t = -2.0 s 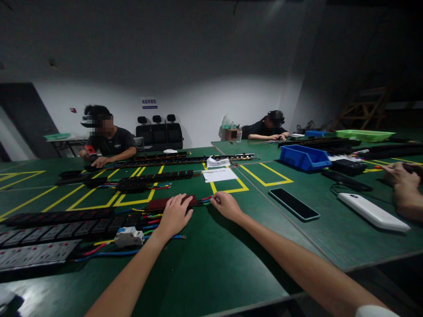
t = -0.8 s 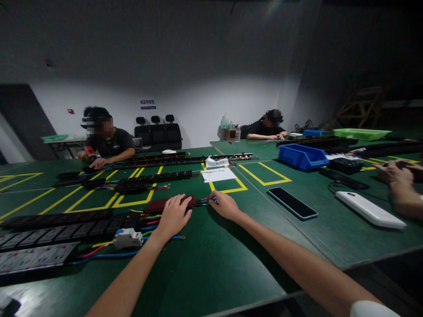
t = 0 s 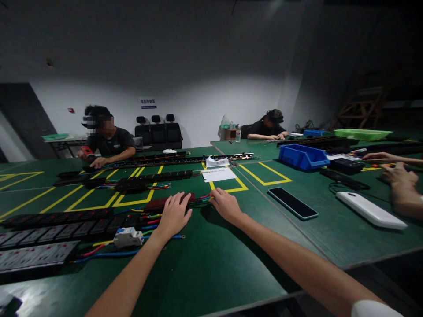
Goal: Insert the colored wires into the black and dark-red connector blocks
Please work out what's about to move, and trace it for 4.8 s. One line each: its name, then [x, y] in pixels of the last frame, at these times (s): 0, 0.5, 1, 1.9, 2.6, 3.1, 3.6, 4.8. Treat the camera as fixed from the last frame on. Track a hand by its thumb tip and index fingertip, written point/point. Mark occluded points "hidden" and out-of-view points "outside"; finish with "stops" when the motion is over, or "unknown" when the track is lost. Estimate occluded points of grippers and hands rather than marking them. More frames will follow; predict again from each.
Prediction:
left hand: [190, 209]/[191, 195] [184, 203]/[187, 193] [184, 203]/[187, 195] [184, 202]/[188, 194] [186, 204]/[189, 195] [190, 204]/[189, 194] stops

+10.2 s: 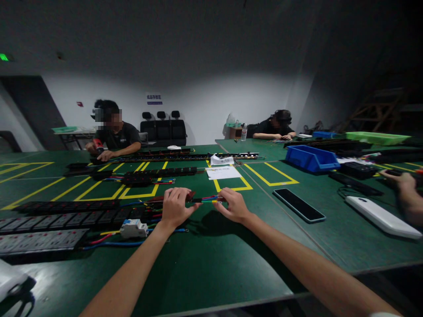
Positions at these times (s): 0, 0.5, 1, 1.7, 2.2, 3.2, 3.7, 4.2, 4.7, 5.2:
right hand: [215, 203]/[219, 203] [217, 202]/[220, 205] [218, 199]/[218, 206] [217, 200]/[219, 202] [217, 198]/[215, 199] [217, 197]/[219, 203] [217, 197]/[217, 202] [217, 197]/[213, 195] stops

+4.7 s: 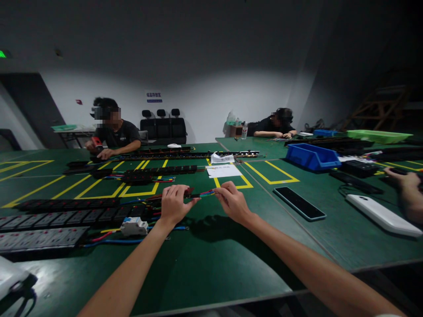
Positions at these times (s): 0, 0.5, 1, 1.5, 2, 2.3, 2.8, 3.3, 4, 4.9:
right hand: [218, 195]/[212, 191] [219, 195]/[211, 193] [217, 194]/[214, 190] [220, 194]/[217, 191] [219, 193]/[216, 194] [216, 193]/[218, 201] [217, 192]/[218, 199] [210, 204]/[210, 195] [210, 203]/[211, 197] [209, 203]/[214, 196]

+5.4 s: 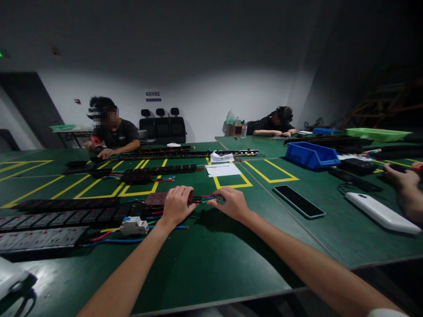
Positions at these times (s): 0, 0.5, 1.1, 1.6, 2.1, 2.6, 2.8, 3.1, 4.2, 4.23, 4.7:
dark-red connector block with colored wires: [175, 198] [175, 198] [175, 199] [175, 199] [175, 199] [189, 194] [189, 195] [187, 196] stops
right hand: [209, 202]/[214, 197] [209, 204]/[215, 197] [209, 202]/[215, 197] [210, 200]/[218, 206] [212, 193]/[216, 205] [227, 181]/[228, 192] [225, 184]/[227, 196] [222, 185]/[226, 196] stops

